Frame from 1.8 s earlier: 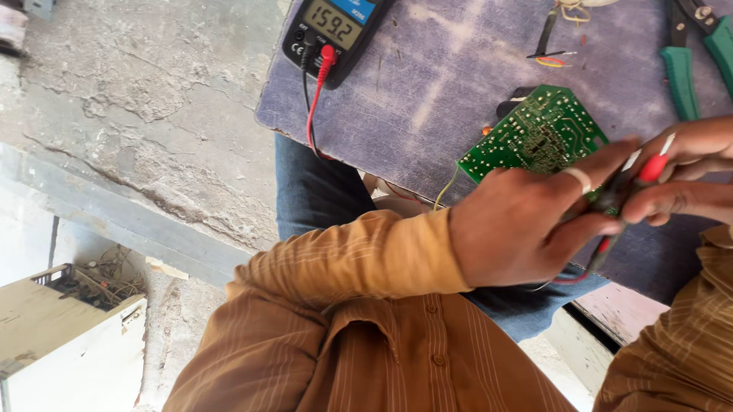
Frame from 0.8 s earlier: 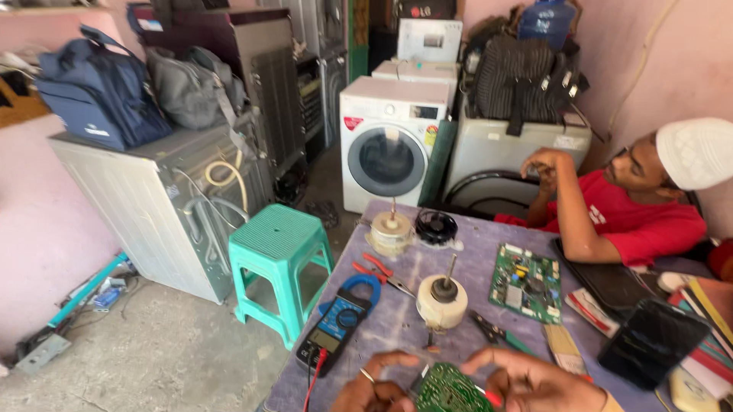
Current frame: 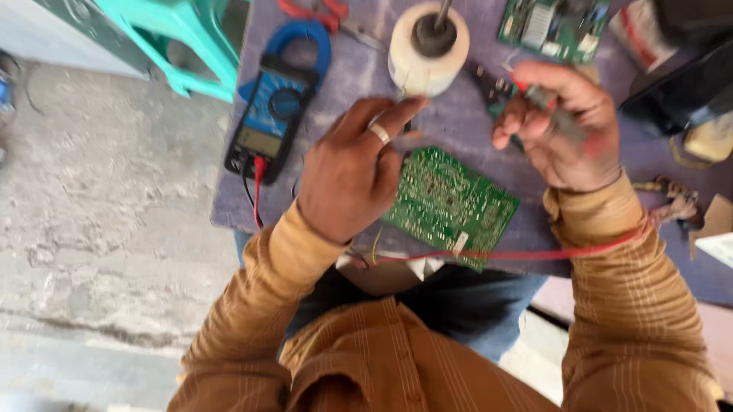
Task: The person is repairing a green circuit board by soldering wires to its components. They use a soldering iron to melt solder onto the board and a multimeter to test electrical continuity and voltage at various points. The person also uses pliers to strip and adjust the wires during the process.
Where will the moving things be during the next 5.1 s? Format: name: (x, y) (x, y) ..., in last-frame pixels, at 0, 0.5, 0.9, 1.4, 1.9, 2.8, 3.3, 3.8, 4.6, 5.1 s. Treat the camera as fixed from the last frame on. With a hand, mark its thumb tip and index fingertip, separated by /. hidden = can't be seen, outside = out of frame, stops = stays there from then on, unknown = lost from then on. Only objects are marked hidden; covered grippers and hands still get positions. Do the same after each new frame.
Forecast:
red multimeter probe: (559, 117) (521, 97) (515, 103) (499, 111) (489, 117) (491, 124) (490, 125) (473, 119) (445, 118) (446, 119)
black multimeter probe: (384, 147) (399, 156) (389, 157) (371, 147) (377, 146) (371, 162) (364, 161) (380, 172) (356, 169) (360, 168)
motor lead wires in black sleeve: (409, 124) (409, 124) (409, 124) (409, 124) (411, 121) (420, 124) (417, 127) (398, 124) (378, 123) (381, 123)
left hand: (381, 147)/(413, 103) (434, 142)/(435, 116) (422, 138)/(422, 123) (412, 139)/(407, 127) (417, 140)/(413, 126) (424, 147)/(424, 131) (418, 144)/(418, 137) (400, 151)/(398, 141) (383, 150)/(374, 131) (387, 151)/(378, 132)
right hand: (542, 119)/(526, 82) (505, 116)/(481, 124) (498, 124)/(482, 125) (463, 133)/(455, 125) (449, 142)/(457, 119) (447, 145)/(442, 139) (450, 142)/(448, 135) (444, 131)/(443, 132) (441, 123)/(441, 129) (441, 122)/(440, 126)

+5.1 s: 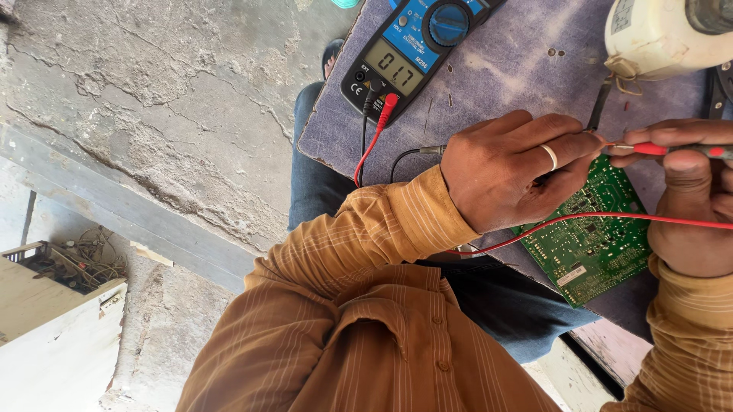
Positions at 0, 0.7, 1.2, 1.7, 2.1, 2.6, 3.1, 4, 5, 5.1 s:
red multimeter probe: (687, 151) (691, 150) (688, 149) (690, 149) (696, 151) (696, 154) (692, 155) outside outside outside
black multimeter probe: (536, 174) (536, 174) (534, 173) (535, 175) (539, 176) (540, 176) (542, 177) (551, 178) (544, 180) (545, 180)
motor lead wires in black sleeve: (593, 124) (595, 123) (593, 122) (593, 121) (597, 123) (597, 125) (597, 126) (616, 130) (607, 129) (608, 128)

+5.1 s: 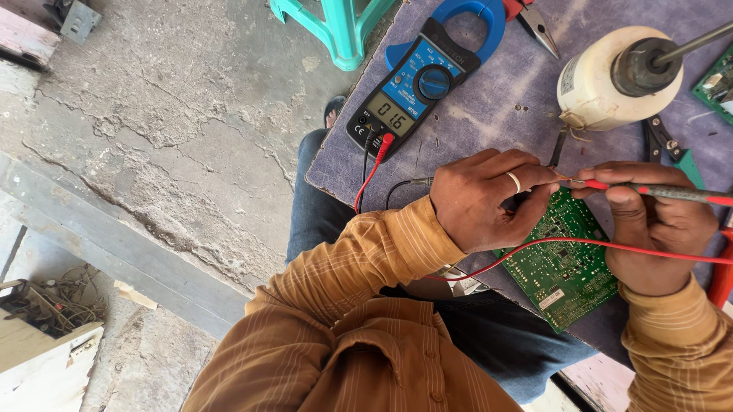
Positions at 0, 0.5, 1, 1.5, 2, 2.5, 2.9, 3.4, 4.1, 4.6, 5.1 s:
red multimeter probe: (657, 191) (657, 191) (657, 190) (657, 191) (656, 192) (664, 194) (660, 192) (688, 227) (692, 227) (689, 223) (687, 210)
black multimeter probe: (511, 201) (511, 201) (510, 201) (510, 201) (511, 203) (515, 202) (516, 204) (530, 222) (535, 227) (540, 229) (531, 212)
motor lead wires in black sleeve: (554, 160) (554, 161) (554, 160) (554, 161) (553, 163) (559, 163) (559, 161) (578, 192) (581, 204) (589, 209) (575, 175)
left hand: (548, 192)/(553, 177) (550, 191)/(553, 179) (550, 189)/(551, 177) (549, 188)/(552, 179) (551, 191)/(553, 180) (553, 193)/(557, 181) (554, 192)/(555, 182) (565, 219)/(577, 211) (567, 227)/(582, 221) (573, 228)/(582, 219) (564, 200)/(575, 188)
right hand: (611, 185)/(608, 180) (611, 185)/(607, 178) (613, 183)/(609, 177) (613, 186)/(610, 179) (611, 186)/(611, 179) (615, 189)/(611, 177) (616, 188)/(611, 181) (629, 212)/(623, 202) (637, 215)/(626, 206) (634, 213)/(623, 207) (635, 195)/(631, 187)

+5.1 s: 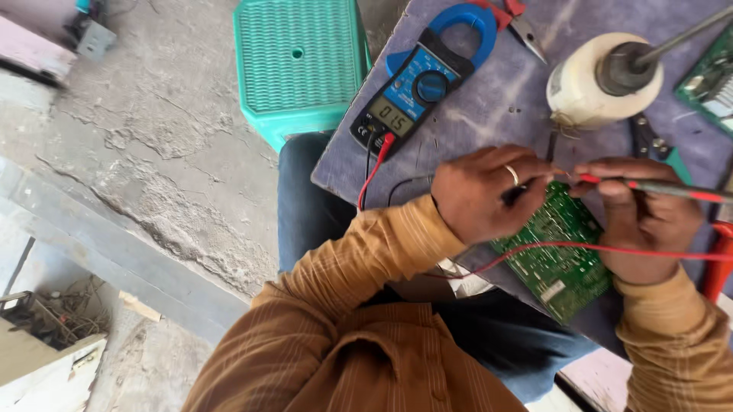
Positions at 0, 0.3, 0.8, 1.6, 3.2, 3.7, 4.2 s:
black multimeter probe: (512, 195) (503, 192) (506, 193) (501, 193) (490, 199) (497, 190) (488, 192)
left hand: (542, 182)/(550, 169) (536, 178)/(538, 166) (539, 179)/(545, 166) (539, 173)/(543, 161) (531, 175)/(536, 162) (532, 174)/(537, 164) (525, 165)/(529, 154)
right hand: (606, 175)/(603, 169) (600, 173)/(600, 170) (604, 184)/(600, 170) (601, 184)/(597, 171) outside unknown

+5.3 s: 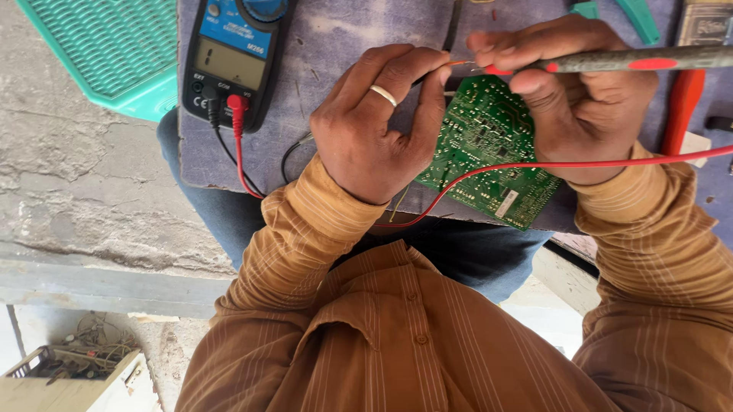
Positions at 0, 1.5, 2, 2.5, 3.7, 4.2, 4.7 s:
red multimeter probe: (601, 62) (557, 68) (599, 46) hidden (614, 115) stops
black multimeter probe: (395, 120) (399, 119) (384, 116) (312, 123) stops
motor lead wires in black sleeve: (449, 44) (438, 44) (452, 52) (452, 52) (459, 62) (444, 54) (464, 56)
left hand: (439, 69)/(439, 52) (436, 72)/(431, 54) (428, 65)/(425, 39) (380, 74)/(409, 26) (442, 64)/(450, 39) (438, 53)/(431, 45) (435, 49)/(427, 52)
right hand: (520, 84)/(511, 60) (514, 77)/(502, 69) (578, 53)/(566, 52) (608, 50)/(599, 51) (478, 63)/(476, 59) (472, 63)/(472, 58) (491, 58)/(492, 52)

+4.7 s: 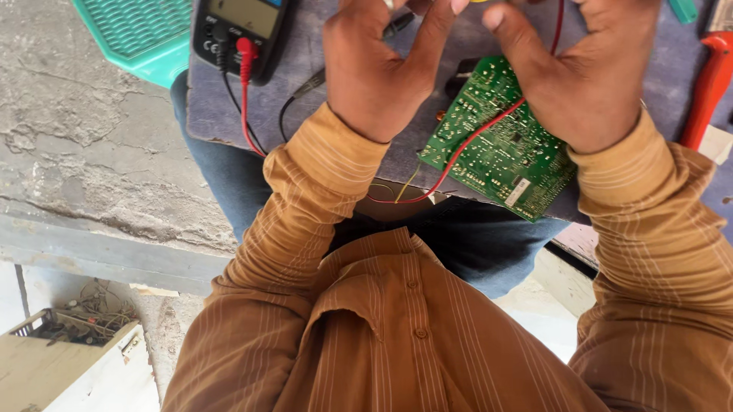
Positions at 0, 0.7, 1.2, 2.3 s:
motor lead wires in black sleeve: (479, 2) (490, 14) hidden (501, 10)
left hand: outside (455, 21)/(468, 17) (487, 29)/outside (482, 18)/outside
right hand: (508, 19)/(510, 14) (527, 16)/(531, 10) (540, 16)/(547, 8) (520, 29)/(525, 24)

